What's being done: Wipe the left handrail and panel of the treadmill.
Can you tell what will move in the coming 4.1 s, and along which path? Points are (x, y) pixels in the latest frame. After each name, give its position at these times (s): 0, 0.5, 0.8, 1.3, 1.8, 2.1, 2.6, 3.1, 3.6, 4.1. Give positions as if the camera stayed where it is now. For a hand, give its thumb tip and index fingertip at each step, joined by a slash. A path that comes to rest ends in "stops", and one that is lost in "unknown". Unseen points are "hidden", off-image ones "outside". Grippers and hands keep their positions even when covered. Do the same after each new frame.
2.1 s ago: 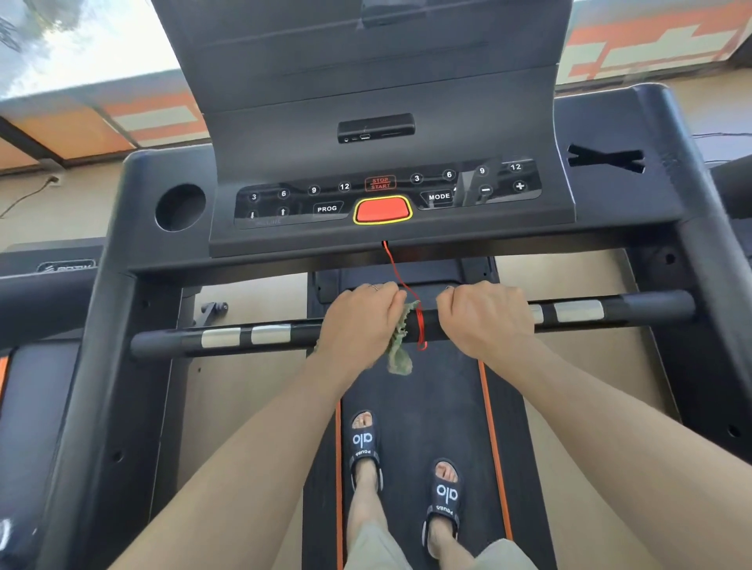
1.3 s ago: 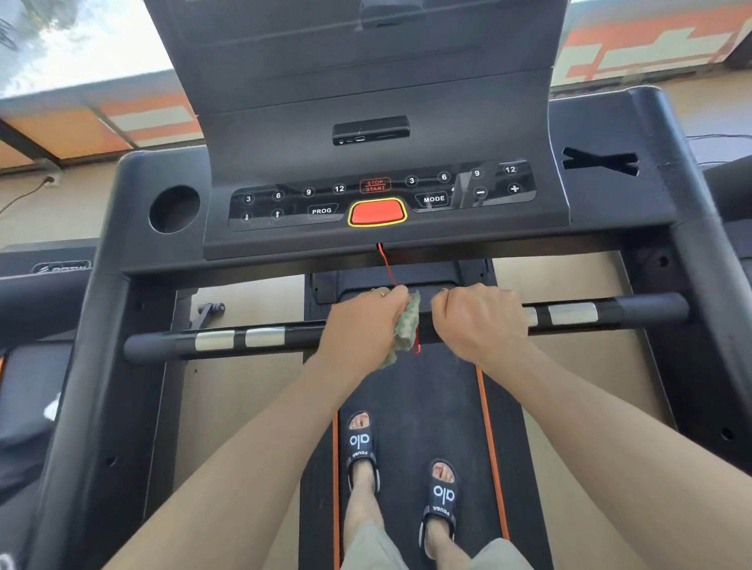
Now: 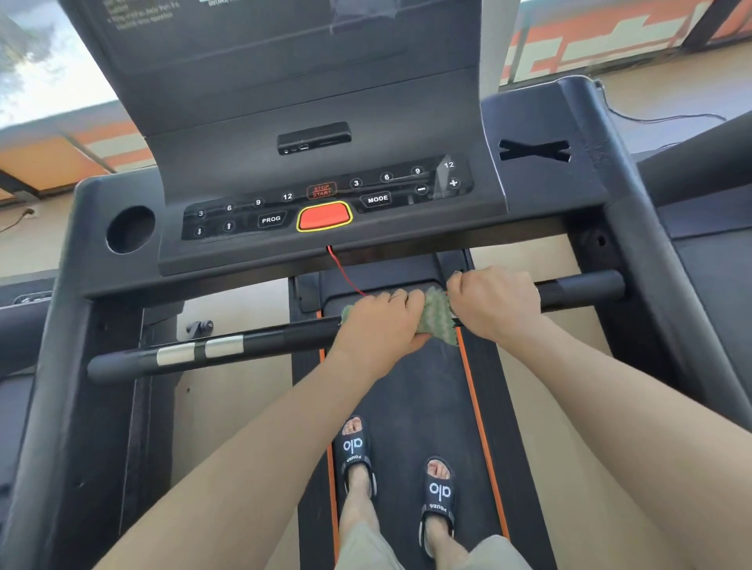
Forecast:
green striped cloth: (428, 315) (441, 312) (449, 314) (457, 301) (516, 299) (573, 294) (604, 284) (625, 242) (596, 297) (600, 303)
left hand: (421, 333)/(402, 309) (411, 334)/(416, 318) (432, 326)/(431, 314) (505, 319)/(518, 293) (500, 310)/(499, 301) (550, 308)/(555, 285) (609, 300)/(594, 279) (638, 235)/(649, 261) (623, 308)/(604, 299) (571, 304)/(587, 294)
right hand: (463, 278)/(465, 286) (464, 275)/(465, 290) (469, 278)/(464, 276) (546, 255)/(546, 276) (590, 225)/(555, 233) (655, 229)/(654, 198) (660, 226)/(662, 190) stops

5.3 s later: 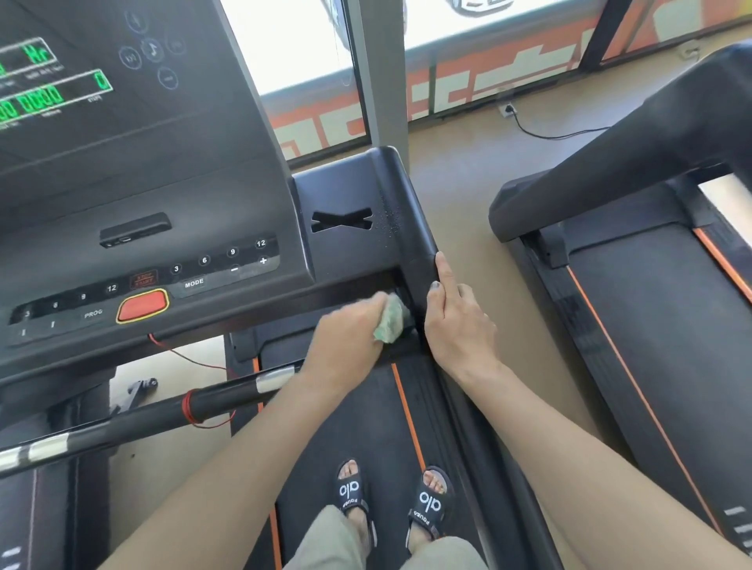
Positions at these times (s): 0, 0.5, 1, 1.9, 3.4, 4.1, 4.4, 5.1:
green striped cloth: (390, 319) (379, 224) (373, 198) (347, 144) (325, 192) (308, 216) (366, 208) (344, 189)
left hand: (381, 317)/(381, 313) (368, 183)/(380, 185) (359, 241)/(355, 236) (372, 167)/(372, 139) (351, 208)/(352, 220) (348, 252)/(335, 246) (381, 249)/(391, 220) (369, 232)/(370, 200)
right hand: (438, 284)/(439, 251) (408, 210)/(409, 196) (420, 224)/(425, 200) (429, 224)/(434, 221) (427, 225)/(426, 235) (430, 227)/(422, 243) (429, 226)/(425, 239) (429, 227)/(426, 235)

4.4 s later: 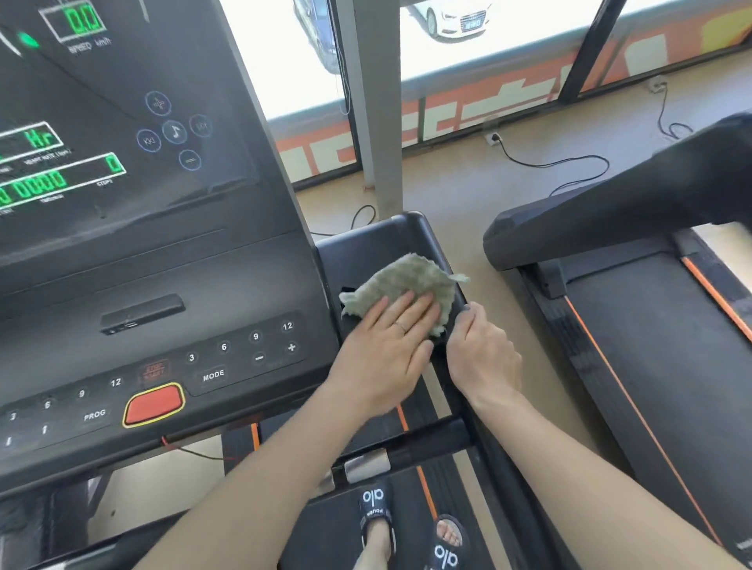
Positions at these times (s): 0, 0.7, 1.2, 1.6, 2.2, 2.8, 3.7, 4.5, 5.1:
green striped cloth: (403, 290) (377, 268) (404, 284) (487, 329) (475, 388) (487, 408) (505, 437) outside outside
left hand: (424, 338)/(428, 300) (408, 317)/(404, 277) (436, 347)/(437, 302) (516, 392)/(510, 368) (486, 422)/(487, 426) (461, 366)/(467, 374) (539, 471)/(529, 422) outside/(572, 545) outside
right hand: (472, 309)/(462, 317) (471, 309)/(462, 311) (485, 296)/(460, 305) (518, 352)/(486, 359) (546, 443)/(526, 434) (547, 443)/(522, 434) (557, 442)/(517, 451) (588, 519)/(540, 501) outside

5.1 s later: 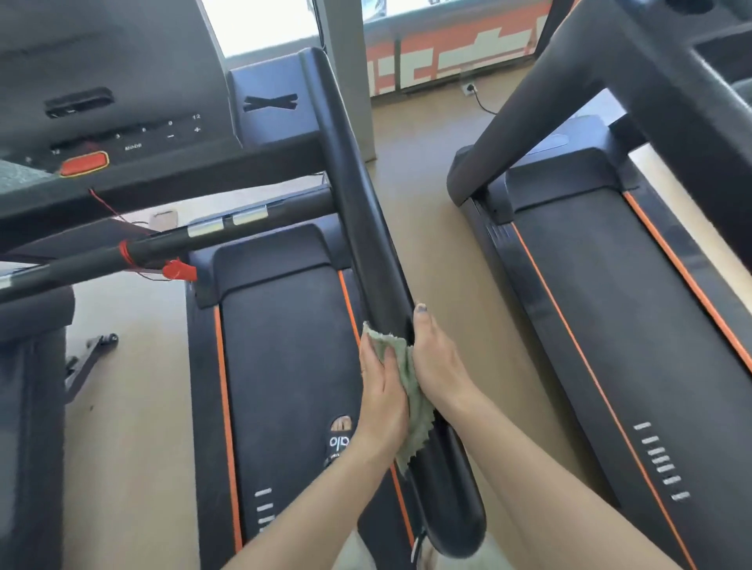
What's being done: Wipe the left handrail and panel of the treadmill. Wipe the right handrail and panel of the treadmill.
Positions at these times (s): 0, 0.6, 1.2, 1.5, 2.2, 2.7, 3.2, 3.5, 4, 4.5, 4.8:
green striped cloth: (407, 390) (446, 478) (452, 466) (429, 399) (434, 491) (436, 441) (422, 387) (429, 467) (462, 480) outside outside
left hand: (389, 340)/(371, 313) (426, 438)/(385, 399) (454, 473)/(472, 446) (439, 374)/(428, 377) (399, 457)/(426, 442) (400, 417)/(405, 399) (452, 367)/(421, 364) (487, 537)/(474, 498) (499, 433)/(466, 429) outside outside
right hand: (421, 306)/(416, 300) (436, 333)/(419, 328) (462, 363)/(427, 369) (482, 406)/(441, 412) (463, 434)/(426, 455) (475, 428)/(433, 437) (497, 414)/(446, 414) (493, 427)/(454, 431) (538, 442)/(512, 449) outside/(740, 445) outside

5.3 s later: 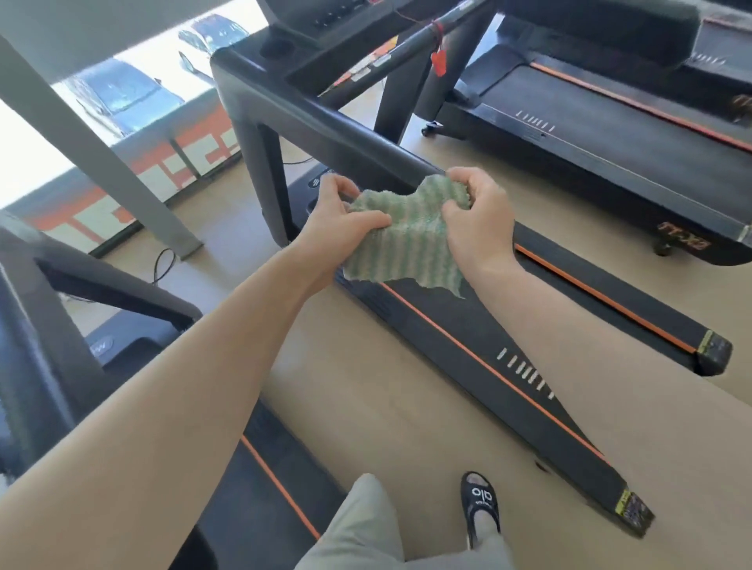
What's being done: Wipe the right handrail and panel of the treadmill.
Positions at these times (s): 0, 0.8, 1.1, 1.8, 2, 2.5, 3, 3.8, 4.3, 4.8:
green striped cloth: (405, 239) (472, 220) (466, 207) (432, 181) (380, 157) (391, 158) (468, 199) (493, 267) (489, 232) (493, 208)
left hand: (393, 216)/(360, 195) (450, 218)/(444, 185) (445, 203)/(451, 190) (439, 193)/(414, 173) (382, 172)/(362, 156) (380, 133)/(391, 141) (453, 190)/(458, 169) (460, 244)/(472, 230) (480, 225)/(487, 228) (490, 198)/(484, 205)
right hand: (453, 207)/(444, 176) (478, 185)/(474, 176) (468, 183)/(453, 179) (444, 176)/(426, 156) (390, 152)/(376, 133) (385, 148)/(375, 167) (425, 189)/(426, 190) (448, 177)/(435, 194) (454, 172)/(434, 186) (455, 202)/(439, 220)

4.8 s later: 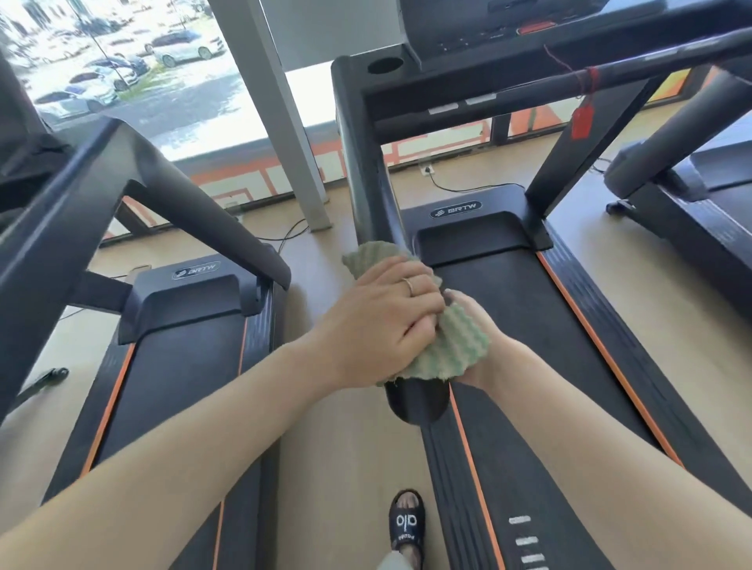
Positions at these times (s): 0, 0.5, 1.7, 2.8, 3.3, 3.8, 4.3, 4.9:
green striped cloth: (432, 329) (426, 304) (382, 189) (367, 164) (377, 252) (382, 265) (403, 251) (372, 181)
left hand: (426, 313)/(431, 318) (417, 300)/(411, 310) (396, 190)/(345, 159) (392, 193)/(372, 138) (419, 270)/(417, 234) (421, 278)/(417, 242) (415, 246)/(356, 234) (394, 186)/(339, 168)
right hand: (440, 296)/(408, 306) (434, 247)/(410, 268) (422, 137)/(399, 99) (407, 135)/(399, 121) (411, 132)/(401, 119) (414, 131)/(402, 122) (409, 135)/(395, 126) (414, 139)/(401, 127)

